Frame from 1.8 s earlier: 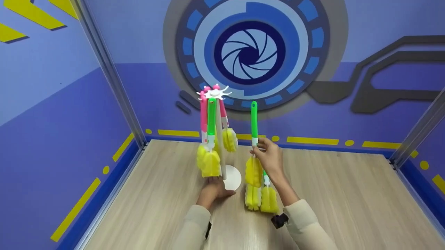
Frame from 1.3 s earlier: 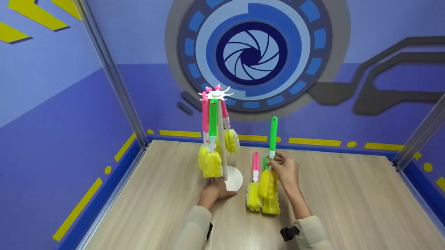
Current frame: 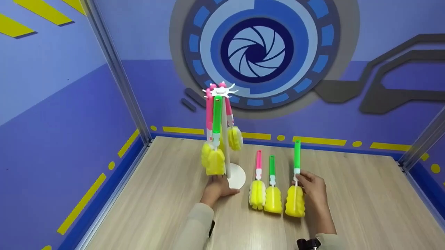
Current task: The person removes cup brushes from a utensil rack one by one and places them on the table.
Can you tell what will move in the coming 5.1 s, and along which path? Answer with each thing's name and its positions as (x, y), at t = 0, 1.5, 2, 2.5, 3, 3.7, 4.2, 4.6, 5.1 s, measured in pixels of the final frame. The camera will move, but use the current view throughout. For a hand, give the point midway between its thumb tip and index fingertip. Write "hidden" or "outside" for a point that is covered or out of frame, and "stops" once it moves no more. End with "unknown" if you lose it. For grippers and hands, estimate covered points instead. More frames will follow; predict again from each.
green-handled yellow sponge brush: (296, 178) (286, 187) stops
right hand: (300, 175) (290, 184) (289, 184) (290, 185) (291, 185) (293, 178) (282, 173) (274, 162) (258, 150)

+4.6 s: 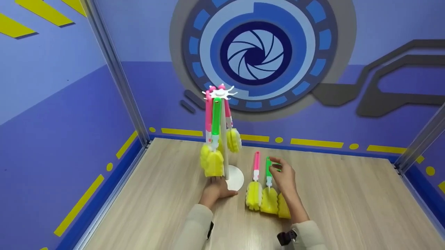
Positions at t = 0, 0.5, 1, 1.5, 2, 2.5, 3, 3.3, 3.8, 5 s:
right hand: (272, 164) (256, 152) (246, 141) (236, 129) (229, 123) (230, 126) (231, 127) (232, 127) (232, 126) (238, 122)

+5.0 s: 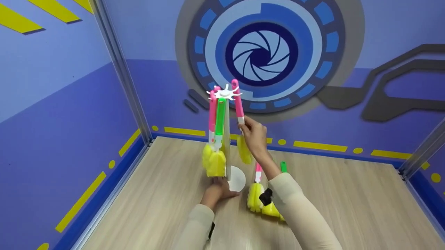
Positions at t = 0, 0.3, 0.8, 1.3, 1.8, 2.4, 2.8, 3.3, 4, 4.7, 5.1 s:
pink-handled yellow sponge brush: (241, 123) (248, 127) (256, 136) (265, 145) (274, 155) (281, 169) (293, 174) (303, 182) (311, 192) (308, 191) (305, 190)
right hand: (242, 123) (249, 127) (257, 136) (266, 145) (274, 154) (282, 166) (295, 170) (307, 177) (317, 189) (311, 187) (308, 187)

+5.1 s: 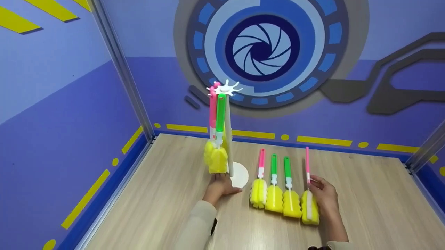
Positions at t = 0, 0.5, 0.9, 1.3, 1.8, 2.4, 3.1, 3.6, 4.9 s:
right hand: (312, 182) (308, 181) (305, 182) (304, 183) (304, 184) (303, 184) (304, 185) (304, 185) (300, 182)

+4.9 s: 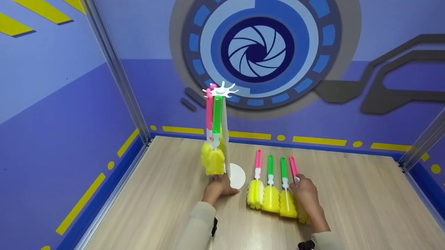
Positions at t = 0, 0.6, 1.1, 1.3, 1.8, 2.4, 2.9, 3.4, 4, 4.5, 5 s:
right hand: (297, 182) (267, 178) (238, 175) (233, 175) (228, 180) stops

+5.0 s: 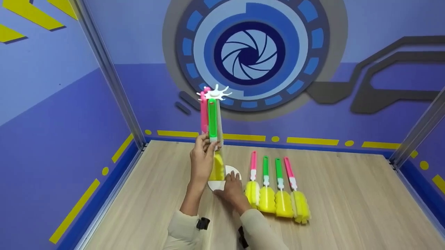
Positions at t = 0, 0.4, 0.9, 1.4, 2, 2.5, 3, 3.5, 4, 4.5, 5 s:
green-handled yellow sponge brush: (213, 142) (213, 142) (211, 142) (212, 144) (211, 144) (213, 145) (209, 153) (194, 159) (184, 168) (186, 171) (195, 178)
left hand: (217, 141) (216, 142) (215, 141) (215, 145) (214, 144) (216, 146) (212, 152) (197, 158) (185, 166) (186, 168) (196, 173)

